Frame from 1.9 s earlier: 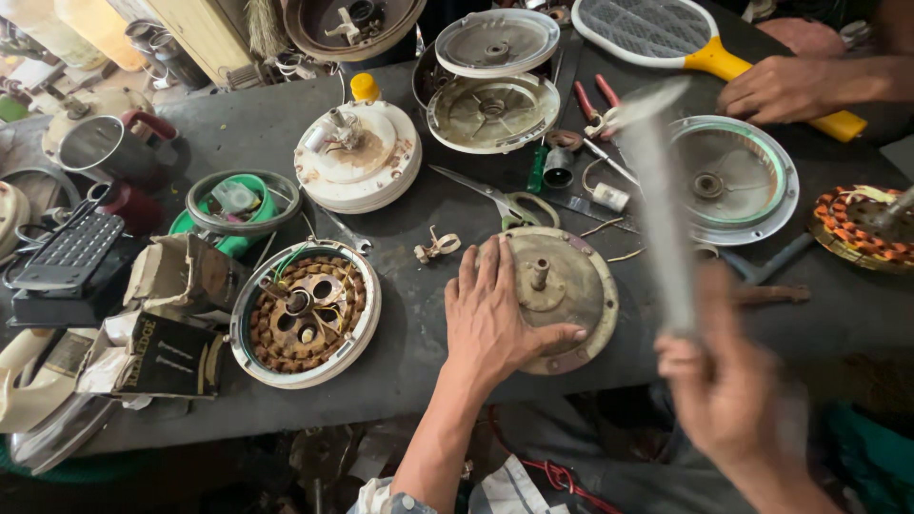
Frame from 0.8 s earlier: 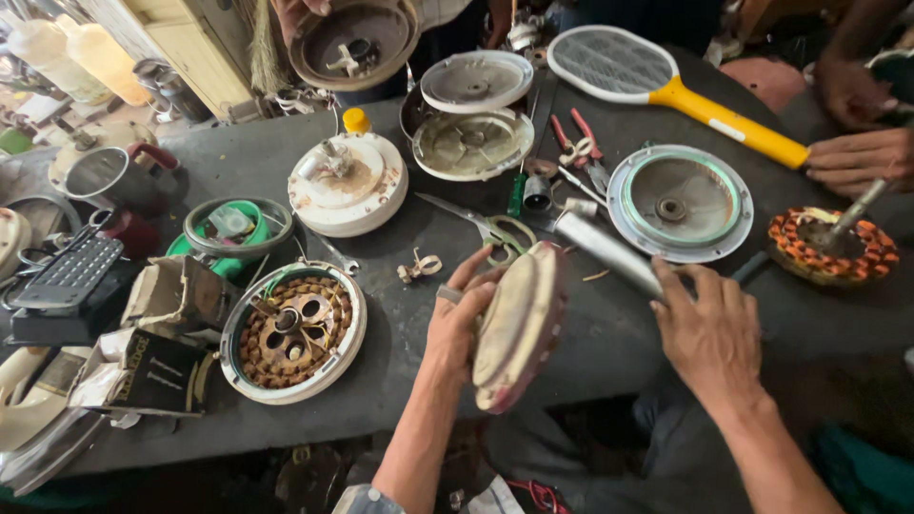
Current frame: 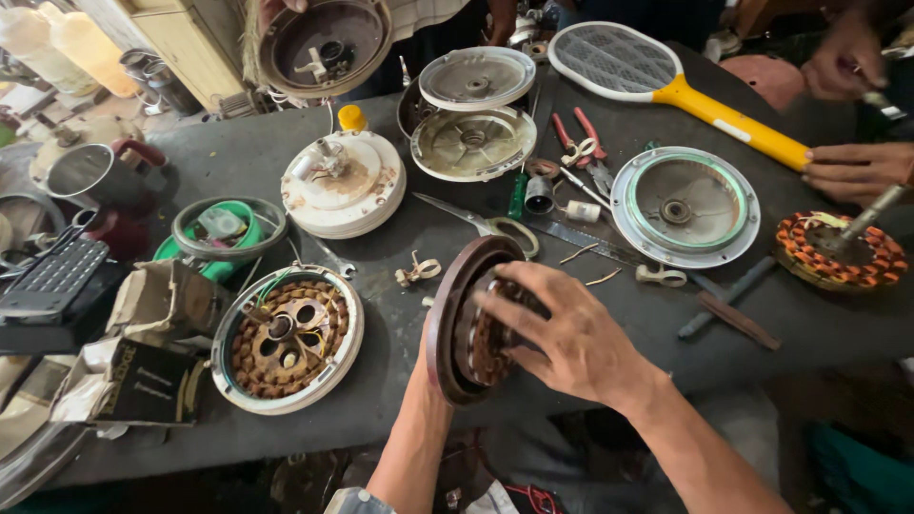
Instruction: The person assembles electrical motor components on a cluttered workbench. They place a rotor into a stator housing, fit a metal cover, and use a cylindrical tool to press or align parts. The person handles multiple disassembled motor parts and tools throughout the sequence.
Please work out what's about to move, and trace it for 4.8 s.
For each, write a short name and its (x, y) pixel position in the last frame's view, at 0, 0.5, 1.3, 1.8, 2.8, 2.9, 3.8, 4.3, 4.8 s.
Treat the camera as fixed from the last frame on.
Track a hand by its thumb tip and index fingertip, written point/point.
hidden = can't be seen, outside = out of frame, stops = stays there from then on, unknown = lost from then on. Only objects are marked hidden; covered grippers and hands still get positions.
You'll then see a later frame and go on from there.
motor housing with copper stator and shaft: (478, 320) (490, 320) (471, 314) (480, 299) (487, 294) stops
grey metal rotor ring: (228, 226) (228, 226) (228, 226) (228, 226) (228, 226) (228, 226) (239, 226) (203, 200) (199, 186)
left hand: (462, 286)/(482, 263) (477, 280)/(496, 254) (409, 323)/(438, 310) (436, 320)/(452, 300) (441, 335)/(443, 305) (398, 331)/(394, 299) (242, 244)/(243, 215) (222, 214)/(200, 149) (196, 166)/(75, 25)
right hand: (508, 352)/(482, 289) (555, 287)/(545, 249) (537, 263)/(515, 242) (526, 329)/(537, 274) (530, 337)/(540, 294) (529, 336)/(537, 296) (537, 327)/(544, 287) (536, 327)/(548, 283) (545, 327)/(558, 286)

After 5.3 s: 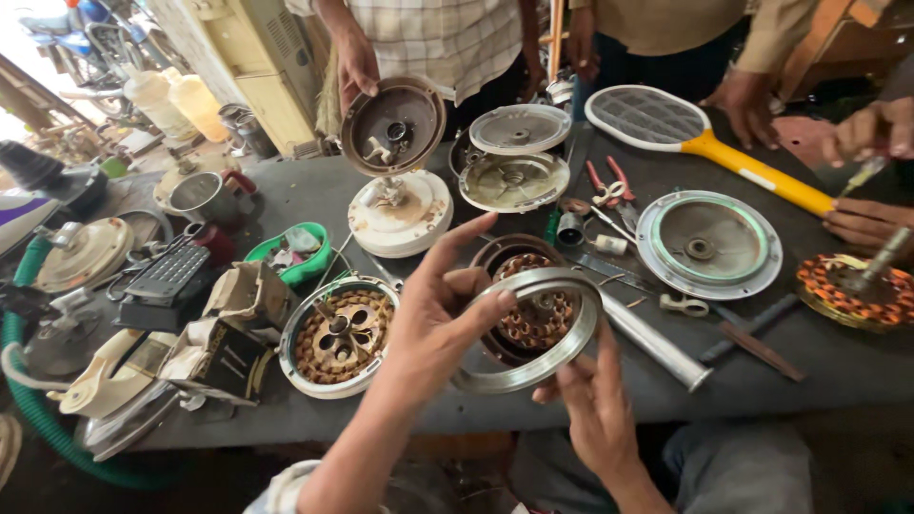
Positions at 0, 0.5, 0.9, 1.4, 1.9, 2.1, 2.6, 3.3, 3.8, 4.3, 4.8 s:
silver metal pipe: (646, 334) (646, 334) (646, 334) (646, 334) (646, 334) (646, 334) (646, 334) (646, 334) (646, 334) (702, 375) (640, 403)
motor housing with copper stator and shaft: (524, 300) (524, 300) (524, 300) (524, 300) (524, 300) (524, 300) (503, 321) (497, 324) (496, 323) (503, 318) (501, 316)
grey metal rotor ring: (526, 330) (546, 302) (536, 303) (516, 323) (508, 324) (512, 319) (510, 326) (503, 329) (503, 328) (514, 321) (512, 319)
left hand: (514, 295)/(492, 213) (523, 255)/(511, 217) (513, 260)/(498, 227) (481, 288)/(470, 254) (466, 289)/(439, 255) (469, 300)/(439, 263) (465, 317)/(446, 284) (451, 328)/(450, 299) (453, 327)/(451, 298) (471, 331)/(461, 291) (469, 326)/(460, 293)
right hand: (564, 369)/(594, 311) (598, 318)/(605, 269) (583, 316)/(586, 271) (563, 328)/(569, 276) (558, 329)/(564, 280) (561, 328)/(567, 283) (562, 331)/(567, 291) (541, 362)/(558, 286) (603, 352)/(619, 298) (628, 378)/(649, 348) (584, 389)/(621, 368)

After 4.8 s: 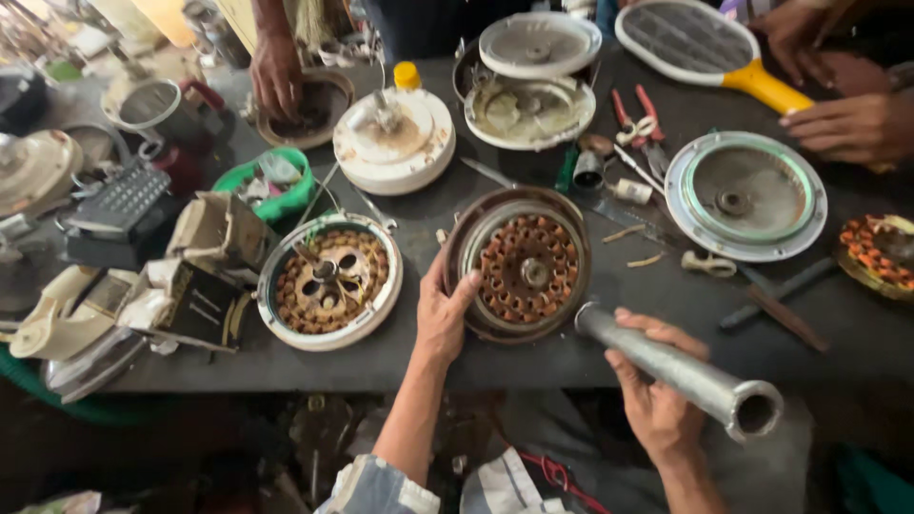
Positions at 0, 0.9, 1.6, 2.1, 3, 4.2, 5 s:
silver metal pipe: (674, 368) (641, 232) (666, 241) (660, 242) stops
motor housing with copper stator and shaft: (518, 266) (518, 270) (524, 271) (527, 269) (565, 286) (645, 285) (613, 293)
grey metal rotor ring: (526, 267) (525, 273) (526, 278) (533, 279) (613, 313) (698, 294) (635, 300)
left hand: (477, 274)/(467, 235) (480, 278)/(468, 234) (488, 282)/(477, 234) (483, 278)/(473, 230) (488, 275)/(474, 234) (494, 287)/(477, 247) (498, 279)/(478, 240)
right hand: (608, 349)/(654, 329) (575, 221)/(619, 196) (660, 269)/(682, 219) (662, 287)/(655, 257) (702, 328)/(696, 311) (702, 380)/(688, 367) (688, 339)/(673, 318)

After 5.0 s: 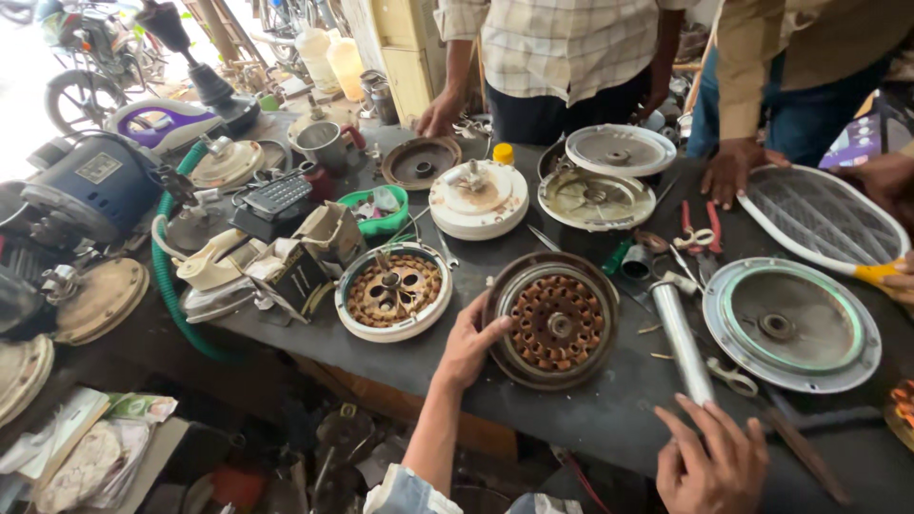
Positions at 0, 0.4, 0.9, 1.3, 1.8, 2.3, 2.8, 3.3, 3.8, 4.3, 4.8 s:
motor housing with copper stator and shaft: (551, 321) (561, 277) (561, 277) (561, 277) (561, 277) (561, 277) (561, 277) (561, 277) hidden hidden hidden
grey metal rotor ring: (554, 323) (568, 274) (568, 274) (568, 274) (568, 274) (568, 274) (568, 274) (568, 274) hidden hidden hidden
maroon and cream motor cover: (421, 163) (421, 163) (421, 163) (421, 163) (493, 130) (563, 176) (641, 362) (636, 368) (600, 307) (583, 315) (581, 318)
left hand: (511, 321)/(509, 288) (506, 287)/(500, 243) (436, 189)/(415, 159) (425, 159)/(376, 113) (445, 165)/(452, 137) (532, 206)/(544, 131) (590, 358)/(587, 225) (600, 376)/(569, 294) (580, 288)/(547, 228) (564, 305)/(528, 248) (558, 307)/(520, 258)
right hand: (675, 436)/(664, 409) (676, 439)/(666, 416) (680, 437)/(669, 414) (678, 435)/(667, 413) (677, 432)/(667, 408) (675, 432)/(666, 409) (663, 443)/(720, 385) (717, 370)/(698, 339) (658, 288)/(639, 279) (635, 286)/(621, 274) (636, 285)/(622, 275)

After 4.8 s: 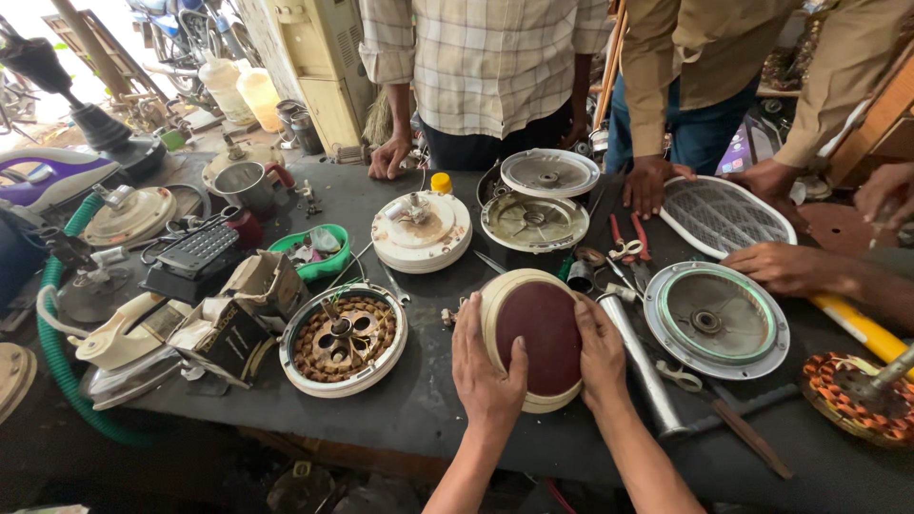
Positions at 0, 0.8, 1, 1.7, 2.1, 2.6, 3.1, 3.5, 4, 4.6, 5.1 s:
silver metal pipe: (641, 367) (641, 367) (641, 367) (624, 361) (627, 347) (555, 357) (610, 331) (616, 340) stops
motor housing with copper stator and shaft: hidden hidden hidden hidden hidden hidden hidden hidden (536, 340) (586, 420) (588, 420)
maroon and cream motor cover: (533, 340) (510, 354) (510, 353) (511, 352) (512, 351) (512, 348) (513, 348) (510, 347) (553, 404) outside outside
left hand: (518, 340)/(474, 296) (493, 364)/(428, 323) (492, 361)/(434, 321) (486, 357)/(432, 318) (489, 357)/(431, 319) (495, 353)/(435, 314) (497, 356)/(438, 316) (496, 360)/(440, 316) (524, 444)/(446, 359) outside/(530, 443) (541, 513)/(531, 441)
right hand: (583, 305)/(568, 296) (564, 315)/(554, 292) (566, 314)/(554, 294) (606, 379)/(625, 334) (637, 402)/(665, 355) (567, 425)/(592, 381) (610, 387)/(631, 343) (533, 291)/(537, 270) (589, 397)/(616, 342) (648, 510)/(686, 502) outside/(675, 491)

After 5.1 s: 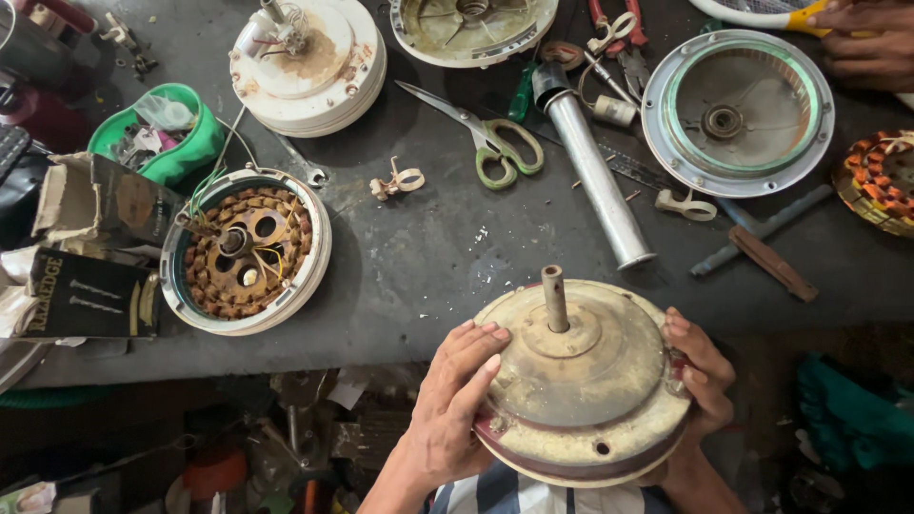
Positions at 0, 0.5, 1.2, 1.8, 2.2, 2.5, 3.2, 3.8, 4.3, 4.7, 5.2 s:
silver metal pipe: (597, 180) (597, 180) (597, 180) (590, 165) (671, 219) (641, 254) (553, 250) (633, 172) (619, 184) stops
motor housing with copper stator and shaft: (578, 371) (562, 372) (549, 356) (535, 222) hidden hidden hidden (553, 275) (594, 367) (575, 366) (553, 326)
maroon and cream motor cover: (583, 474) (566, 479) (570, 429) (556, 269) (514, 238) (491, 235) (480, 239) (603, 313) hidden hidden hidden
left hand: (525, 410)/(498, 356) (509, 415)/(487, 364) (564, 443)/(535, 349) (566, 288)/(491, 197) (505, 191)/(422, 119) (455, 178)/(384, 114) (455, 182)/(378, 97) (611, 345)/(531, 225) (587, 467)/(652, 449) (576, 445)/(637, 451) (545, 404)/(494, 313)
right hand: (615, 431)/(685, 368) (611, 479)/(665, 389) (593, 455)/(623, 337) (603, 245)/(619, 178) (655, 311)/(659, 248) (648, 343)/(676, 253) (598, 323)/(646, 247) (677, 233)/(695, 169) (716, 382)/(690, 308) (687, 400)/(671, 318) (637, 357)/(618, 293)

